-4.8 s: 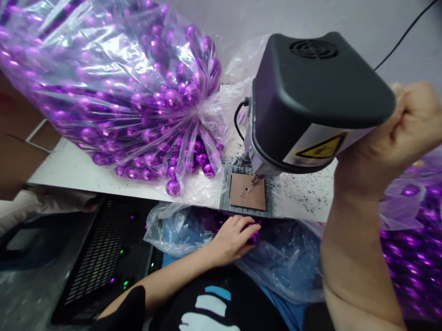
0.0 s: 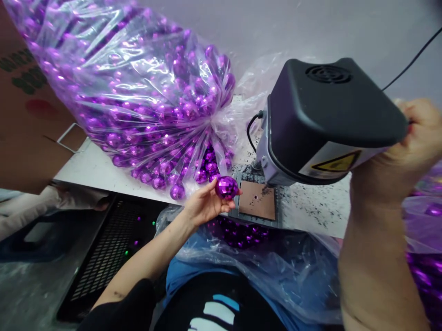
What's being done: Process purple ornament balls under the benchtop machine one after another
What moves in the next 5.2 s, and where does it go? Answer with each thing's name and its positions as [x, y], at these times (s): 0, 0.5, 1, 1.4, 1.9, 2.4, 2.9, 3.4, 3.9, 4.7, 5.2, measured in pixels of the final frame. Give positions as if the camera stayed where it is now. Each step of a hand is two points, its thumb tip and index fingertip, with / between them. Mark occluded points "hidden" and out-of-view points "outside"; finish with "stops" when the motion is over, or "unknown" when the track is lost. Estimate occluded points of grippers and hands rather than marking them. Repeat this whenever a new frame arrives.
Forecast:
red-tipped machine lever: hidden [409, 129] [411, 128] [413, 130] [413, 129] [413, 129] [413, 129] [414, 129] [414, 129] [366, 191] [347, 216]
purple ornament ball: [227, 188] [236, 194] [238, 201] [244, 198] [250, 191] [258, 196] [256, 193] [245, 190] [254, 192] [259, 197] [260, 197]
left hand: [211, 180]/[226, 184] [224, 197]/[230, 184] [227, 191]/[236, 191] [242, 197]/[239, 193] [248, 199]/[243, 184] [257, 204]/[255, 191] [255, 197]/[250, 185] [236, 187]/[238, 179] [249, 193]/[247, 185] [257, 201]/[254, 190] [259, 203]/[256, 191]
right hand: [384, 102]/[373, 138] [393, 98]/[380, 139] [399, 94]/[381, 137] [404, 93]/[380, 136] [413, 93]/[371, 130] [408, 91]/[376, 132] [396, 98]/[398, 138] [392, 96]/[396, 137] [407, 93]/[385, 136] [404, 115]/[372, 144] [329, 208]/[325, 211]

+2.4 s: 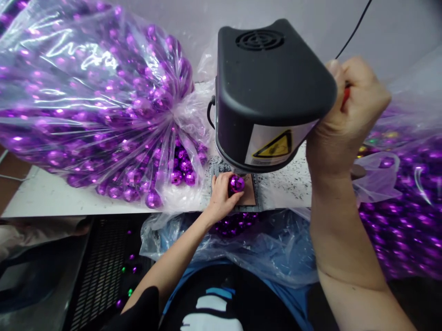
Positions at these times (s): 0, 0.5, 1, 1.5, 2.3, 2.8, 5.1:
red-tipped machine lever: [346, 96] [346, 96] [346, 96] [346, 96] [317, 166] [306, 193] hidden
purple ornament ball: [236, 185] [234, 182] [222, 181] [231, 181] [238, 185] [238, 185] hidden
left hand: [235, 193]/[231, 181] [232, 187]/[226, 176] [212, 181]/[213, 172] [225, 185]/[224, 176] [236, 190]/[231, 180] [238, 192]/[234, 180] unknown
right hand: [333, 53]/[318, 104] [328, 63]/[338, 107] [323, 61]/[335, 107] [331, 55]/[327, 107] [335, 82]/[317, 117] [290, 188]/[288, 191] [331, 65]/[340, 112]

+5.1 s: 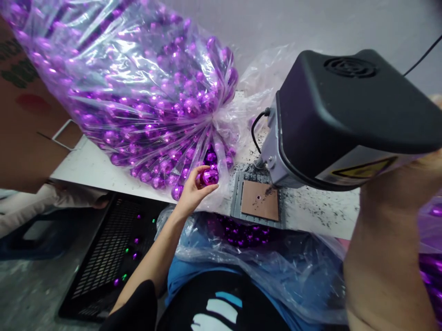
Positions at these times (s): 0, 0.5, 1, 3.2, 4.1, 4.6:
purple ornament ball: hidden [245, 195] [261, 196] [263, 198] hidden hidden
purple ornament ball: hidden hidden hidden hidden [203, 178] [245, 196]
right hand: [434, 97]/[421, 145] [426, 95]/[413, 143] outside/[394, 135] [408, 180]/[362, 172] [438, 100]/[412, 147] [436, 94]/[410, 140]

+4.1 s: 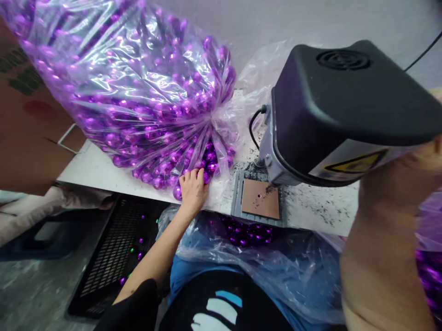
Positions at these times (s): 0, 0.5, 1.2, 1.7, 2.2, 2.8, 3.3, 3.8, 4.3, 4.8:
red-tipped machine lever: hidden hidden hidden hidden [368, 214] [352, 214] [323, 211] hidden hidden hidden
purple ornament ball: [202, 177] [244, 194] [262, 194] [264, 195] [264, 194] [264, 194] [263, 194] [261, 199] hidden hidden
left hand: [196, 184]/[195, 170] [238, 196]/[236, 186] [255, 202]/[253, 188] [262, 200]/[256, 186] [263, 201]/[260, 188] [264, 202]/[260, 187] [262, 201]/[258, 188] [260, 209]/[254, 192] [241, 228]/[242, 210] [205, 188]/[198, 170]
right hand: [436, 88]/[412, 138] [433, 82]/[409, 131] outside/[408, 128] outside/[416, 129] [356, 212]/[342, 203] [342, 218]/[333, 210] [315, 210]/[309, 208] outside/[391, 136] [435, 86]/[408, 136] unknown

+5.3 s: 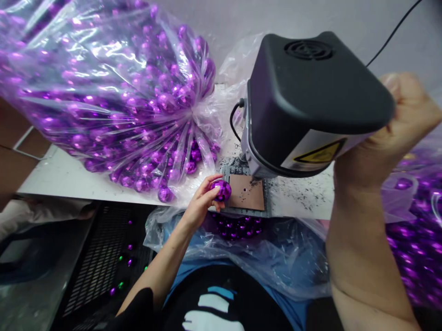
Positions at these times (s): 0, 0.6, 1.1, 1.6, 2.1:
purple ornament ball: [221, 190] [233, 190] [231, 187] [241, 185] [248, 188]
left hand: [211, 188]/[214, 180] [233, 196]/[225, 181] [220, 183]/[225, 184] [241, 193]/[234, 179] [247, 195]/[241, 181]
right hand: [391, 70]/[366, 121] [400, 66]/[363, 117] [410, 66]/[365, 116] [405, 61]/[366, 117] [402, 63]/[365, 115]

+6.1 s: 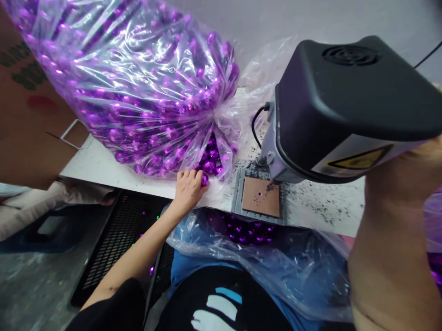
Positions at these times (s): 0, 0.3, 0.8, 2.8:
red-tipped machine lever: hidden hidden outside [363, 215]
purple ornament ball: [202, 179] [200, 173] [246, 194] [266, 194]
left hand: [199, 185]/[197, 174] [201, 178]/[193, 163] [234, 190]/[240, 189] [265, 201]/[259, 187]
right hand: [410, 93]/[384, 124] [409, 84]/[397, 124] [411, 85]/[393, 123] [336, 212]/[336, 210]

